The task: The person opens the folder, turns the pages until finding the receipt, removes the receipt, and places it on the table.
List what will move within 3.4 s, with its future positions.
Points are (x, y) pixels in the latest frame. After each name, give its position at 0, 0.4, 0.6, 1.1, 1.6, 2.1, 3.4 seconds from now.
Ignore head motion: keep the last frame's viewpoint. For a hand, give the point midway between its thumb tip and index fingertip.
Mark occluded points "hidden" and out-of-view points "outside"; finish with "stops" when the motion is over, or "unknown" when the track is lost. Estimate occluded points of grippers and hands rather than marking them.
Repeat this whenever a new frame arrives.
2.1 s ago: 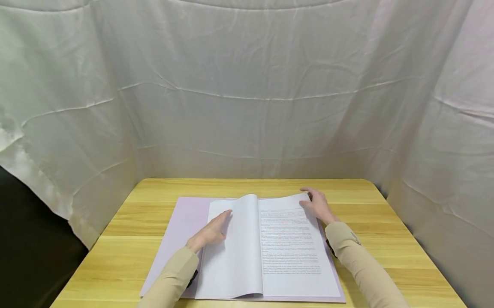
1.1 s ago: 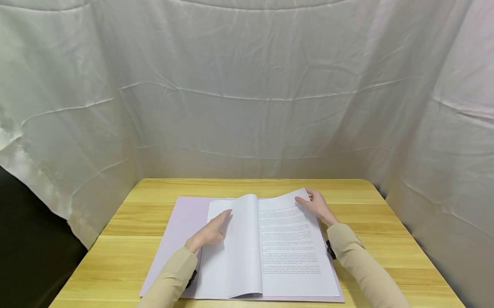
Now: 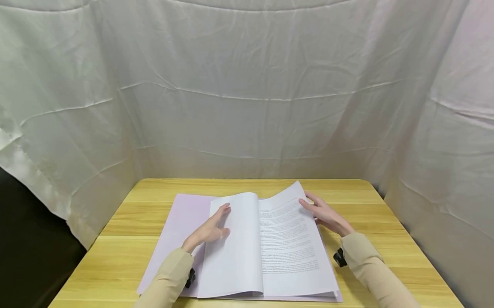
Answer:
white printed page: hidden (289, 239) (288, 239) (286, 238) (282, 239) (274, 239) (257, 238)

